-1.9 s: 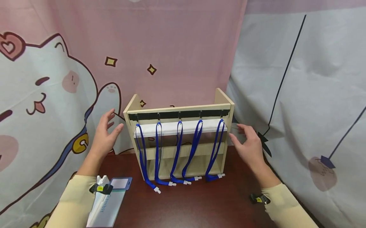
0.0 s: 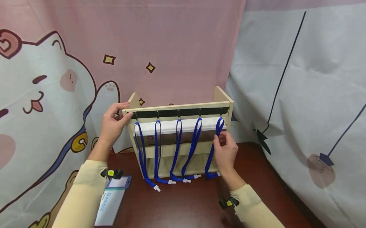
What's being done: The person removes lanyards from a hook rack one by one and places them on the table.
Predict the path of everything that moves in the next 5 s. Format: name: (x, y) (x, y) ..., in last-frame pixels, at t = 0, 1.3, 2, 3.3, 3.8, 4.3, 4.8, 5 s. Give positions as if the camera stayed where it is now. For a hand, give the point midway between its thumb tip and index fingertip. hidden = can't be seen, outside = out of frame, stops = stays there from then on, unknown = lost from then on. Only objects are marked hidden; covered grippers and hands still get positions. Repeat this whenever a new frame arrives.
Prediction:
blue lanyard: (213, 149) (232, 142) (247, 128) (238, 121) (241, 132) (241, 140) (239, 146) (237, 147)
right hand: (221, 135) (242, 113) (254, 103) (245, 100) (244, 112) (240, 122) (237, 130) (236, 133)

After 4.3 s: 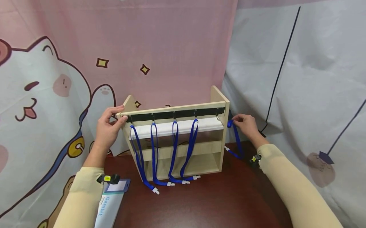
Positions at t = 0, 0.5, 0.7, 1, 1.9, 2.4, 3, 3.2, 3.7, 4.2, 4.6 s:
blue lanyard: (238, 140) (236, 145) (234, 146) (233, 148) (234, 152) (234, 153) (232, 157) stops
right hand: (238, 121) (235, 129) (234, 132) (235, 136) (239, 146) (239, 147) (239, 144) (240, 141) (235, 142) (211, 144) (199, 144)

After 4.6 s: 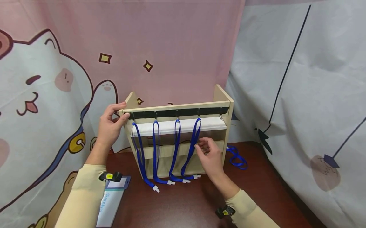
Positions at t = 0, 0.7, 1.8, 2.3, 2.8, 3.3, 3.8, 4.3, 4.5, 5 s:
blue lanyard: (192, 149) (191, 148) (195, 147) (201, 143) (217, 143) (239, 149) (258, 148) (270, 143) (271, 143) (264, 152)
right hand: (201, 143) (196, 143) (199, 138) (205, 135) (221, 129) (248, 125) (263, 125) (280, 122) (280, 123) (271, 132)

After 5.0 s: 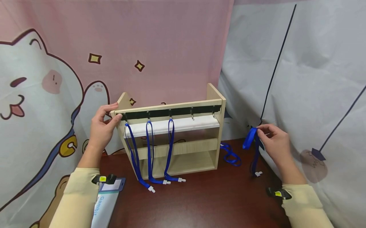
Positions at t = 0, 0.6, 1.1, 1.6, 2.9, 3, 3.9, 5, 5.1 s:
blue lanyard: (256, 148) (257, 159) (255, 167) (253, 174) (248, 179) (246, 181) stops
right hand: (262, 129) (261, 143) (259, 152) (255, 160) (249, 168) (248, 167) (200, 150) (173, 146) (173, 146)

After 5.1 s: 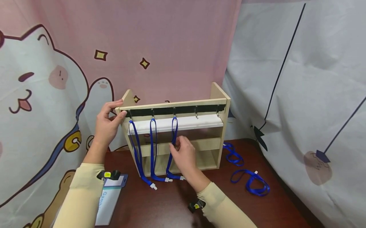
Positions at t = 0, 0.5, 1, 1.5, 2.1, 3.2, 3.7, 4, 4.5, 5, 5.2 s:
blue lanyard: (172, 151) (172, 150) (171, 150) (172, 150) (177, 147) (212, 150) (223, 149) (224, 152) (221, 162) (221, 170) (221, 171)
right hand: (176, 144) (175, 145) (172, 143) (173, 143) (179, 139) (218, 126) (229, 127) (229, 131) (225, 142) (223, 151) (223, 154)

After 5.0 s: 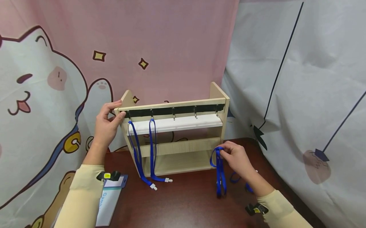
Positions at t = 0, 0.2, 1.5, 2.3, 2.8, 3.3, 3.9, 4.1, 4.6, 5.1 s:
blue lanyard: (220, 170) (220, 171) (222, 184) (218, 183) (214, 181) stops
right hand: (223, 151) (222, 153) (221, 174) (222, 177) (222, 173) (211, 168) (188, 153) (174, 147) (158, 145) (153, 145)

